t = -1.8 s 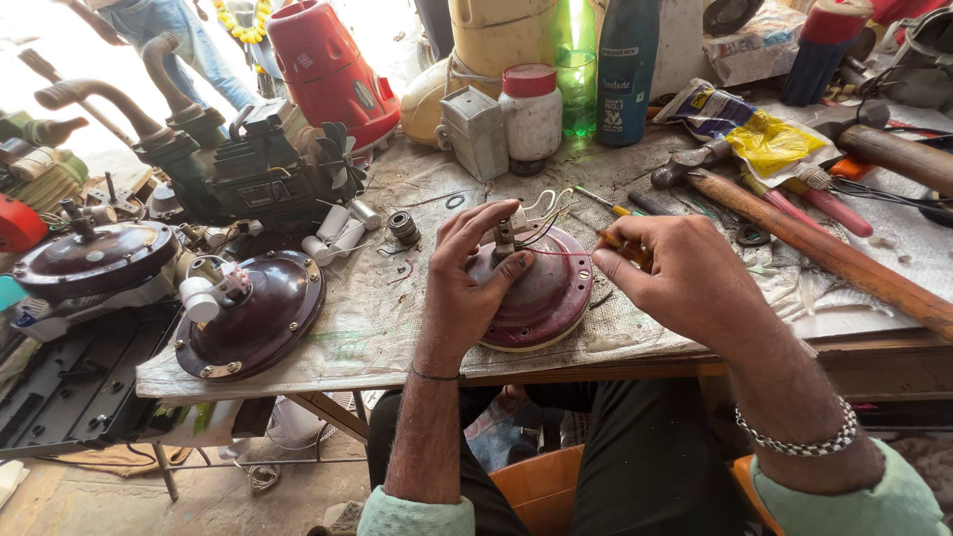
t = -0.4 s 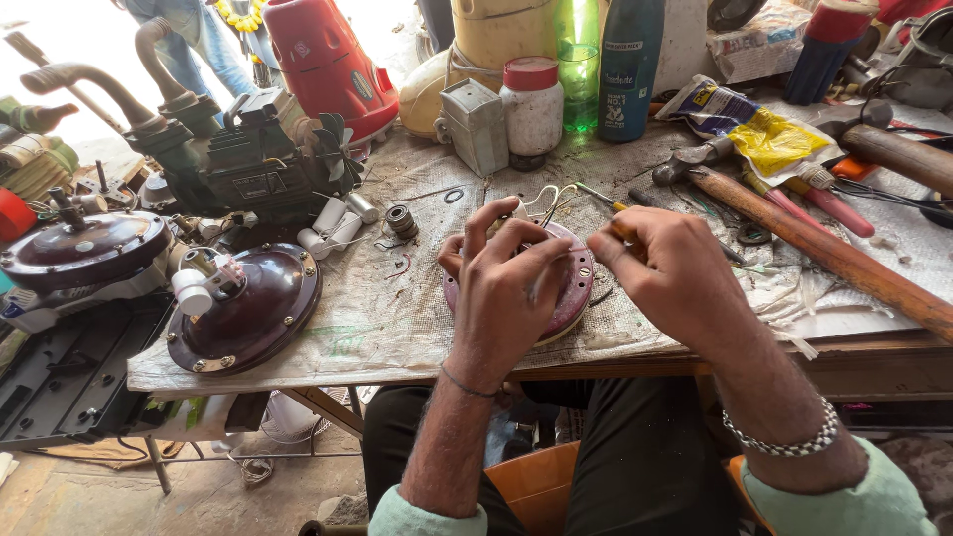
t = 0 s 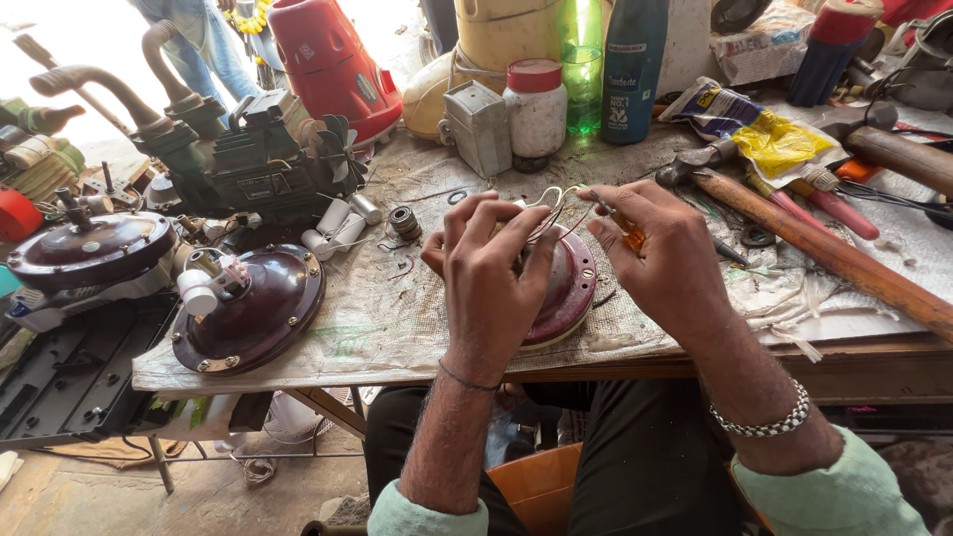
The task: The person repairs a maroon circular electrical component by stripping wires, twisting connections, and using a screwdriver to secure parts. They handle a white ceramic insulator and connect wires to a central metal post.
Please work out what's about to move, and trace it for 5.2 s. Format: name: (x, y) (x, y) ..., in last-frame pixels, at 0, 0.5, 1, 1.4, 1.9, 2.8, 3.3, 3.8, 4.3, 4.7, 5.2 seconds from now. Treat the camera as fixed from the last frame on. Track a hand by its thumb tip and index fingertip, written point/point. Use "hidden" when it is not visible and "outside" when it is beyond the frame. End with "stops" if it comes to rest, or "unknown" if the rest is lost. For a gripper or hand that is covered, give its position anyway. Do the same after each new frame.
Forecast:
small orange-handled screwdriver: (627, 229) (625, 241) (620, 253) (657, 225) (595, 245) (620, 259) (619, 237) (618, 222) (647, 238) (631, 257) (625, 259)
left hand: (551, 237)/(542, 212) (553, 251)/(545, 227) (520, 256)/(519, 240) (514, 230)/(511, 221) (532, 214)/(529, 198) (557, 235)/(559, 224) (558, 238)/(562, 227) (567, 248)/(571, 236) stops
right hand: (591, 226)/(585, 190) (581, 252)/(592, 231) (585, 263)/(607, 253) (609, 217)/(613, 200) (561, 239)/(560, 201) (594, 255)/(571, 231) (579, 238)/(581, 217) (582, 230)/(583, 245) (603, 240)/(608, 224) (591, 257)/(587, 233) (595, 254)/(583, 235)

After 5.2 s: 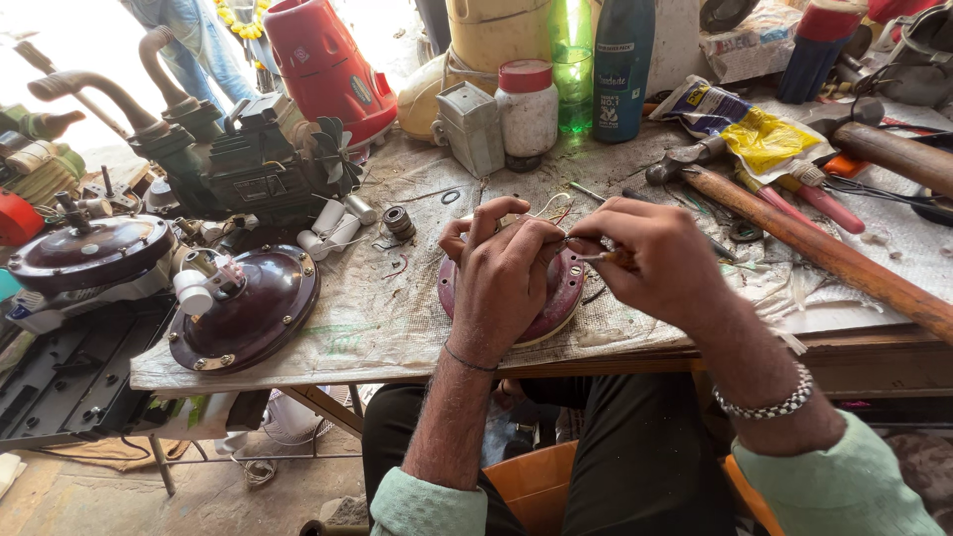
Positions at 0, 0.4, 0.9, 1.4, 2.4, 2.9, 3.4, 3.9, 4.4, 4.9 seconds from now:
small orange-handled screwdriver: (616, 256) (622, 239) (613, 256) (631, 218) (610, 251) (618, 222) (616, 254) (626, 226) (611, 254) (622, 220)
right hand: (587, 251)/(575, 233) (586, 232)/(587, 254) (574, 258)/(571, 229) (583, 224)/(573, 242) (588, 249)/(571, 223) (573, 222)/(577, 257) (591, 247)/(576, 229) (594, 220)/(590, 220) (592, 241)/(574, 222) (581, 231)/(579, 244)

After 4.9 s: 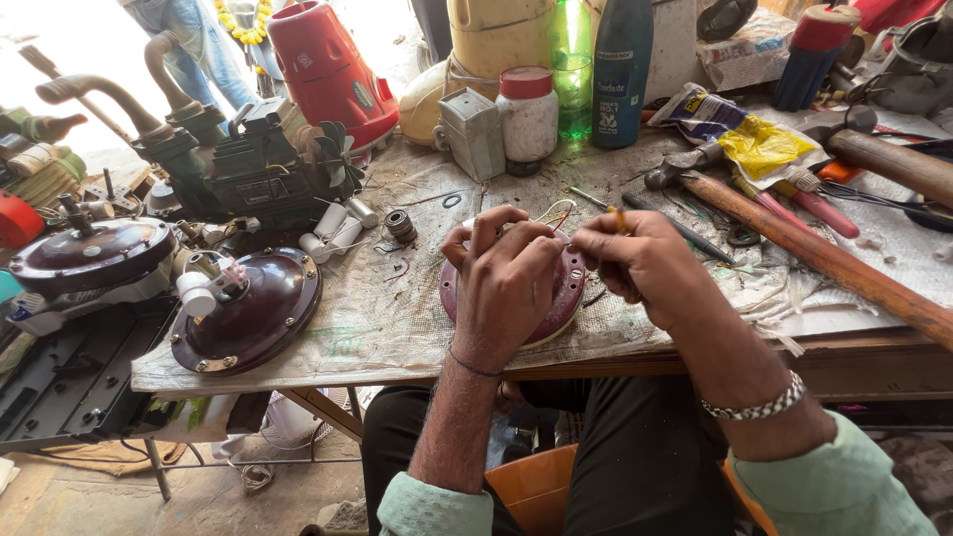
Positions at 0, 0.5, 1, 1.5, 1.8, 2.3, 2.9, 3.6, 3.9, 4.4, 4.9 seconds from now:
small orange-handled screwdriver: (621, 225) (604, 263) (617, 234) (602, 268) (607, 254) (618, 241) (601, 248) (622, 253) (603, 259) (642, 230) (616, 238)
left hand: (558, 255)/(561, 247) (554, 252)/(561, 235) (556, 256)/(561, 248) (551, 254)/(561, 233) (560, 253)/(568, 229) (558, 250)/(565, 245) (559, 253)/(565, 244) (559, 249)/(562, 236) (552, 251)/(566, 229) (550, 242)/(542, 227) (524, 250)/(531, 214)
right hand: (581, 235)/(579, 248) (584, 254)/(570, 235) (580, 238)/(582, 256) (580, 248)/(586, 227) (599, 237)/(610, 208) (577, 240)/(610, 207) (585, 239)/(606, 224) (600, 247)/(580, 229) (597, 242)/(577, 228) (596, 222)/(593, 190) (577, 230)/(578, 204)

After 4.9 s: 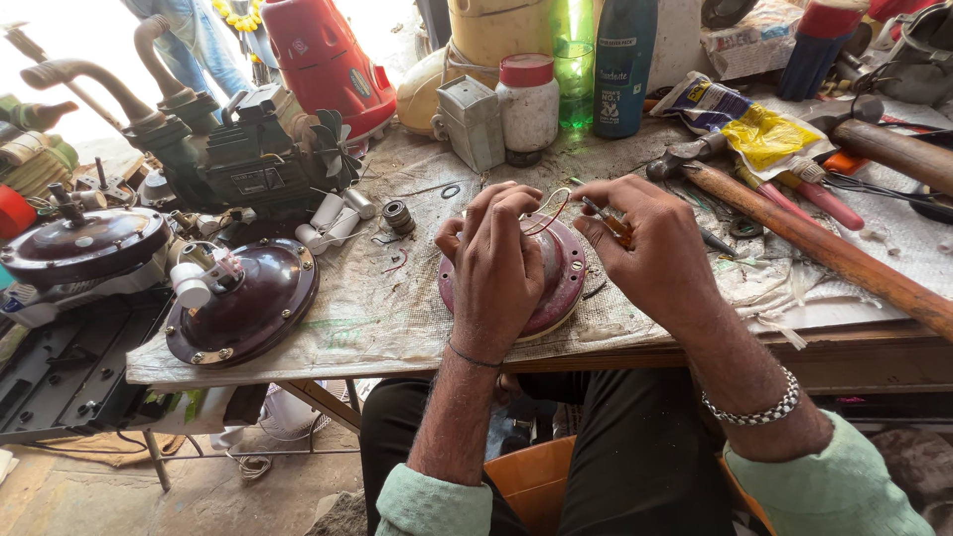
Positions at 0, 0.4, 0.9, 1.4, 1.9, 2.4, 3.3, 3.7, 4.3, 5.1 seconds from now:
small orange-handled screwdriver: (616, 229) (613, 231) (607, 235) (620, 234) (626, 227) (585, 233) (615, 227) (620, 214) (606, 242) (613, 234)
thin red and white wires: (552, 211) (553, 211) (573, 209) (568, 224) (568, 218) (555, 224) (565, 222) (570, 228) (561, 223) (562, 229)
left hand: (523, 242)/(531, 205) (536, 223)/(530, 209) (561, 206)/(577, 177) (562, 212)/(563, 197) (558, 227)/(560, 210) (548, 225)/(548, 212) (557, 230)/(560, 216) (561, 235)/(563, 225) (554, 228)/(553, 216) (554, 227)/(553, 218)
right hand: (578, 221)/(579, 195) (563, 247)/(576, 228) (573, 234)/(586, 192) (582, 232)/(582, 208) (576, 215)/(583, 204) (565, 243)/(577, 234) (574, 222)/(581, 210) (581, 221)/(582, 236) (570, 237)/(570, 209) (580, 220)/(580, 201)

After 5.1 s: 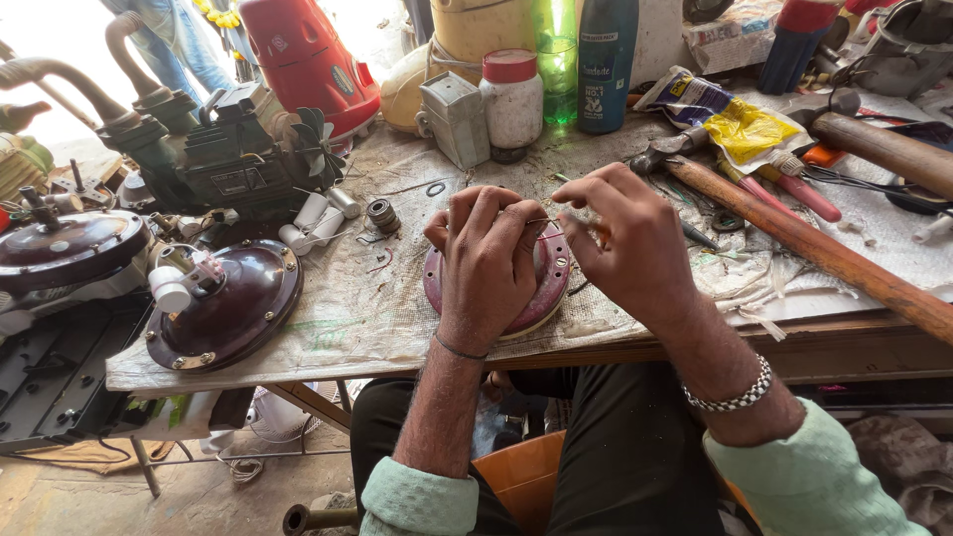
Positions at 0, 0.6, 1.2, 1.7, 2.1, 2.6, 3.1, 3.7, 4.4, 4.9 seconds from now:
small orange-handled screwdriver: (599, 229) (598, 242) (601, 238) (597, 236) (611, 211) (593, 250) (616, 210) (604, 220) (598, 227) (601, 231)
right hand: (565, 215)/(565, 197) (563, 215)/(559, 233) (553, 225)/(559, 213) (563, 222)/(564, 204) (561, 218)/(558, 230) (557, 227)/(566, 210) (572, 209)/(562, 214) (569, 211)/(567, 225) (558, 224)/(562, 220) (566, 220)/(573, 205)

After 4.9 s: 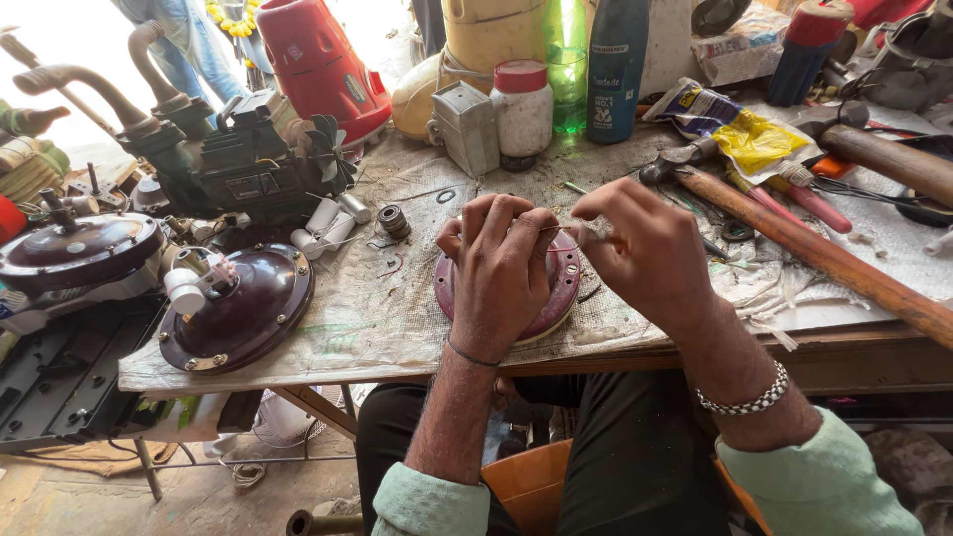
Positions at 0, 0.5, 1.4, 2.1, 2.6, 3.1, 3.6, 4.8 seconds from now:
small orange-handled screwdriver: (610, 240) (603, 256) (597, 261) (612, 219) (621, 214) (581, 245) (587, 244) (612, 228)
right hand: (575, 228)/(582, 213) (572, 230)/(575, 220) (574, 239)/(565, 219) (570, 232)/(571, 239) (579, 207)/(565, 223) (573, 228)/(565, 219) (578, 234)/(573, 223) (576, 224)/(564, 205)

